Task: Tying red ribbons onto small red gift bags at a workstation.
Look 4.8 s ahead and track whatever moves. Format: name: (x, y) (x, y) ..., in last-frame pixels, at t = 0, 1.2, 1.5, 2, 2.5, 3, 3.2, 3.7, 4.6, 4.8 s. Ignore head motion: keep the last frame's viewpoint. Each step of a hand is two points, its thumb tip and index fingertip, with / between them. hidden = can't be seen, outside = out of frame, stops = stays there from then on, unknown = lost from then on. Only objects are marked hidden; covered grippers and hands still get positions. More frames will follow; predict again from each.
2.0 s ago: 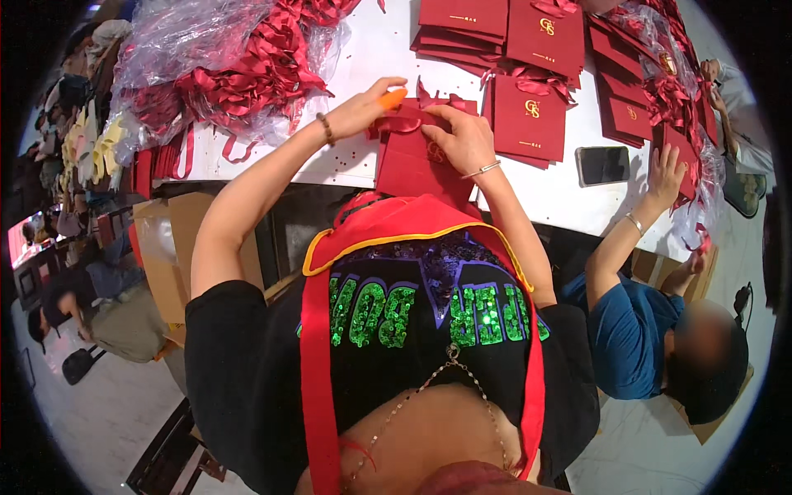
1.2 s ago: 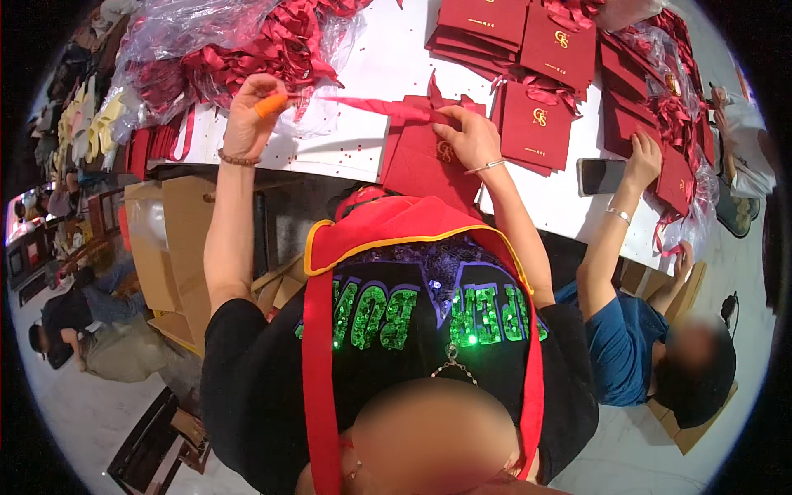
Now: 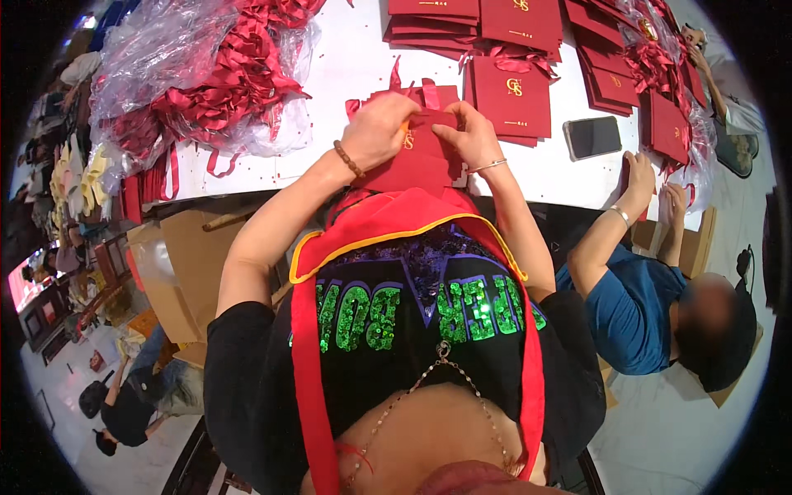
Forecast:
red gift bag with gold logo: (415, 151) (417, 153) (416, 152) (415, 154) (407, 156) (398, 152) (398, 150) (397, 150) (390, 150) (386, 149)
red satin ribbon: (359, 111) (360, 119) (360, 119) (364, 117) (392, 143) (372, 154) (376, 153) (383, 137) (391, 124) (388, 110)
left hand: (406, 117)/(414, 107) (420, 122)/(410, 121) (419, 122)/(408, 120) (421, 125)/(414, 120) (417, 124)/(412, 105) (416, 111)/(413, 119) (420, 103)/(417, 109) (402, 80)/(400, 87) (422, 58)/(409, 71) (398, 29)/(392, 45)
right hand: (435, 129)/(446, 115) (437, 126)/(439, 114) (436, 125)/(436, 112) (437, 127)/(437, 113) (430, 127)/(429, 112) (428, 130)/(427, 118) (431, 129)/(432, 117) (430, 133)/(430, 121) (414, 147)/(419, 111) (413, 145)/(418, 109)

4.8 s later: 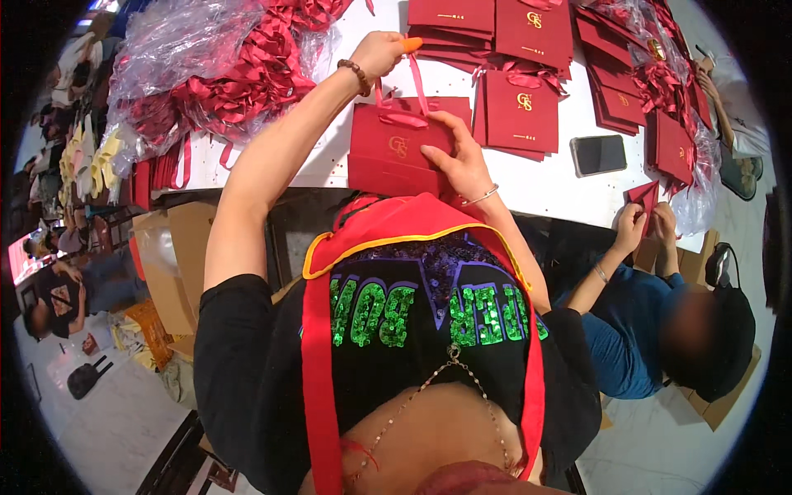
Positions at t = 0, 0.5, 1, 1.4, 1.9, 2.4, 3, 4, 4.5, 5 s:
red gift bag with gold logo: (398, 151) (424, 145) (540, 94) (530, 114) stops
red satin ribbon: (403, 114) (440, 107) (553, 56) (534, 80) stops
red satin ribbon: hidden hidden hidden hidden (334, 90) (332, 103) (324, 109) (328, 110) (332, 110) (378, 128)
left hand: (418, 37)/(411, 53) (412, 87)/(415, 82) (388, 91)/(394, 85) (340, 95)/(344, 80) (365, 126)/(373, 110) (371, 122)/(373, 110) (395, 124)/(396, 121) (402, 120)/(405, 115) (409, 119)/(412, 97) (403, 116)/(397, 119)
right hand: (425, 150)/(432, 116) (457, 116)/(469, 107) (555, 84)/(550, 62) (467, 83)/(474, 73) (423, 126)/(429, 108) (418, 125)/(426, 108) (415, 127)/(421, 108) (425, 127)/(423, 112) (421, 127)/(420, 106) (415, 136)/(421, 116)

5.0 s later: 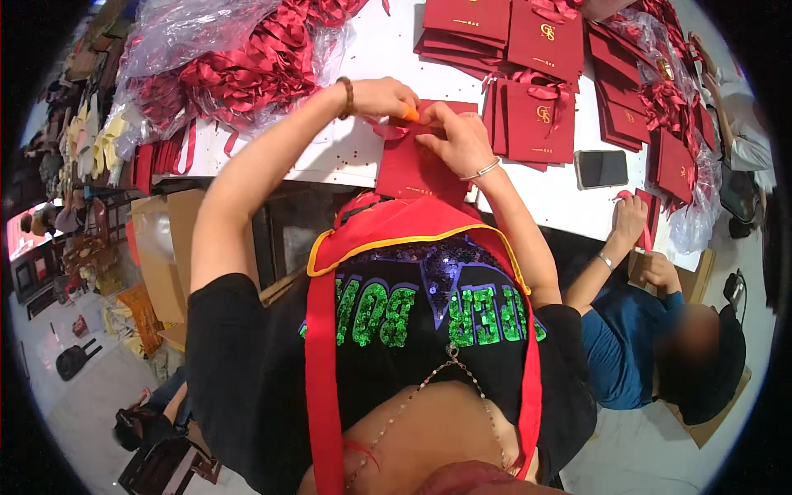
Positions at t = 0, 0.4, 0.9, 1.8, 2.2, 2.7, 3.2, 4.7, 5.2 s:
red satin ribbon: (386, 129) (399, 127) (387, 133) (418, 114) (427, 114) (421, 110) (420, 108) (415, 110) (400, 157)
left hand: (412, 118)/(405, 121) (426, 94)/(428, 100) (378, 151)/(387, 108) (423, 112)/(425, 109) (431, 117)/(437, 111) (441, 140)/(435, 138) (436, 135)/(434, 144) (439, 144)/(434, 142) (436, 123)/(429, 119)
right hand: (422, 140)/(430, 120) (422, 135)/(423, 118) (428, 128)/(428, 112) (433, 133)/(443, 118) (459, 146)/(473, 131) (456, 143)/(467, 130) (458, 142)/(461, 129) (456, 140)/(455, 131) (449, 144)/(448, 131)

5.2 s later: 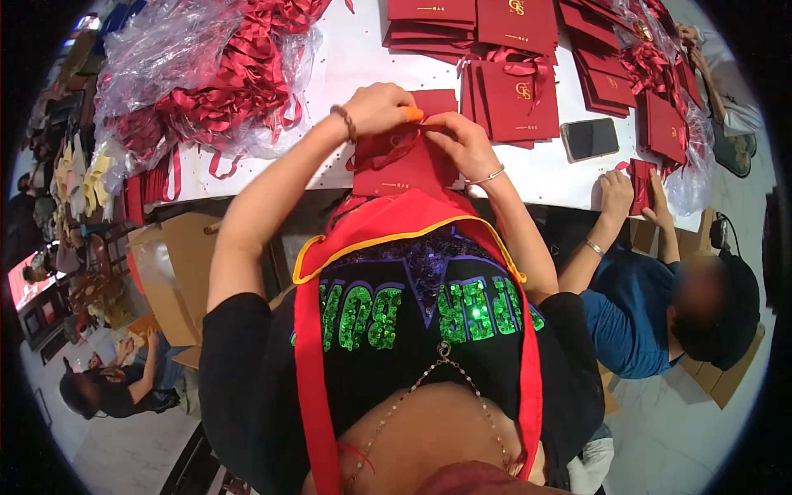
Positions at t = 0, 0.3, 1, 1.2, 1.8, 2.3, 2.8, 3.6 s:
red gift bag with gold logo: (402, 153) (402, 152) (401, 151) (398, 152) (391, 138) (424, 130) (416, 147) (416, 148)
red satin ribbon: (384, 153) (385, 151) (393, 145) (393, 145) (404, 101) (407, 71) (402, 84) (404, 82)
left hand: (415, 115)/(408, 112) (423, 114)/(419, 123) (418, 82)/(417, 89) (424, 82)/(427, 89) (359, 30)/(373, 27) (395, 84)/(390, 76) (312, 115)/(304, 107) (306, 126)/(298, 125)
right hand: (431, 134)/(429, 122) (433, 134)/(434, 122) (434, 131)/(435, 119) (429, 134)/(430, 121) (431, 132)/(437, 104) (482, 90)/(467, 82) (454, 112)/(458, 106) (415, 116)/(416, 105)

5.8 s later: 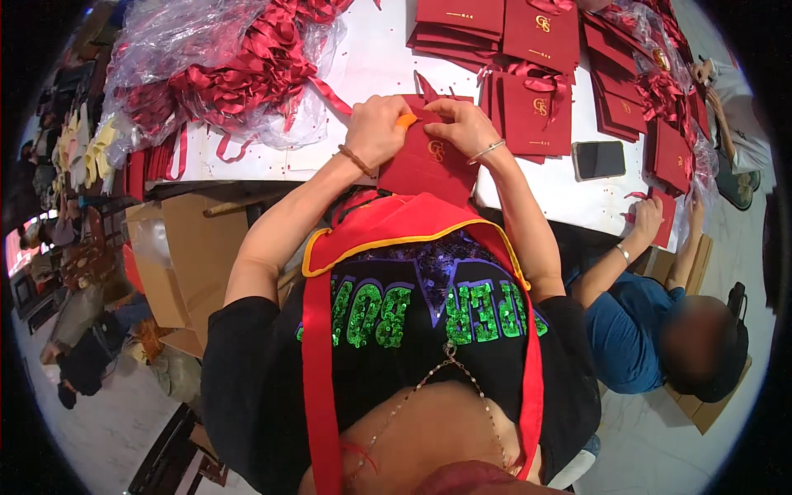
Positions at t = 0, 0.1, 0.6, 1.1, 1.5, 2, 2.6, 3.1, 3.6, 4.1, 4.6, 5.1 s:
red satin ribbon: (426, 87) (427, 86) (427, 88) (430, 92) (433, 95) (444, 87) (441, 87) (442, 90) (431, 91) stops
red satin ribbon: (332, 97) (335, 91) (334, 85) (368, 118) (396, 120) (352, 114) (397, 113) (405, 108) (371, 116) stops
left hand: (406, 118)/(405, 116) (410, 121)/(410, 115) (418, 121)/(415, 106) (405, 116)/(400, 119) (425, 80)/(425, 89) (292, 117)/(303, 101) (395, 81)/(401, 74) (423, 95)/(430, 84) (441, 136)/(437, 134) (441, 131)/(441, 126) (438, 130)/(444, 113) (442, 134)/(448, 121)
right hand: (431, 127)/(431, 110) (431, 127)/(431, 111) (427, 126)/(428, 109) (419, 134)/(425, 120) (420, 130)/(422, 115) (430, 122)/(432, 110) (423, 123)/(424, 109) (462, 143)/(471, 123) (450, 138)/(461, 123) (450, 137)/(458, 121) stops

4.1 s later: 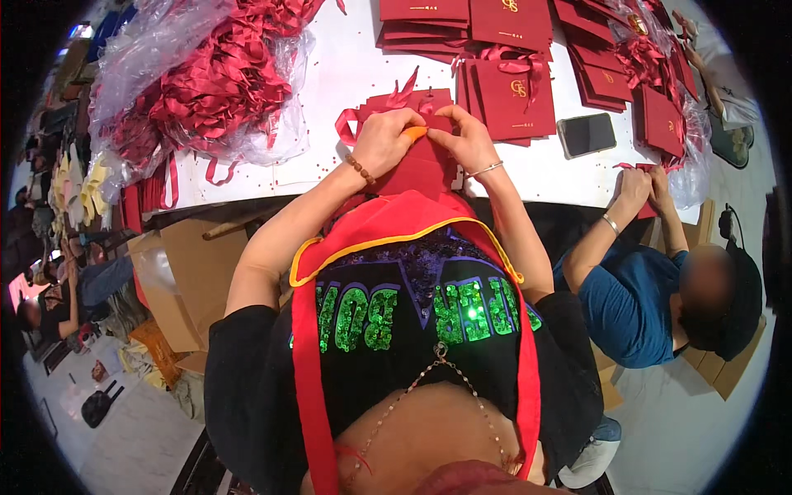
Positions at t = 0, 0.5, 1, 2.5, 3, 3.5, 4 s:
red gift bag with gold logo: (413, 153) (416, 154) (413, 154) (410, 158) (417, 162) (389, 157) (389, 154)
red satin ribbon: (346, 124) (346, 125) (350, 122) (360, 120) (363, 123) (365, 150) (363, 150)
left hand: (420, 128)/(419, 123) (417, 127)/(421, 110) (422, 131)/(426, 117) (425, 126)/(425, 114) (433, 129)/(433, 114) (403, 111)/(395, 119) (404, 115)/(401, 121)
right hand: (430, 133)/(437, 116) (430, 133)/(434, 119) (433, 132)/(434, 121) (435, 124)/(436, 117) (442, 130)/(440, 121) (419, 130)/(417, 118) (419, 133)/(417, 121)

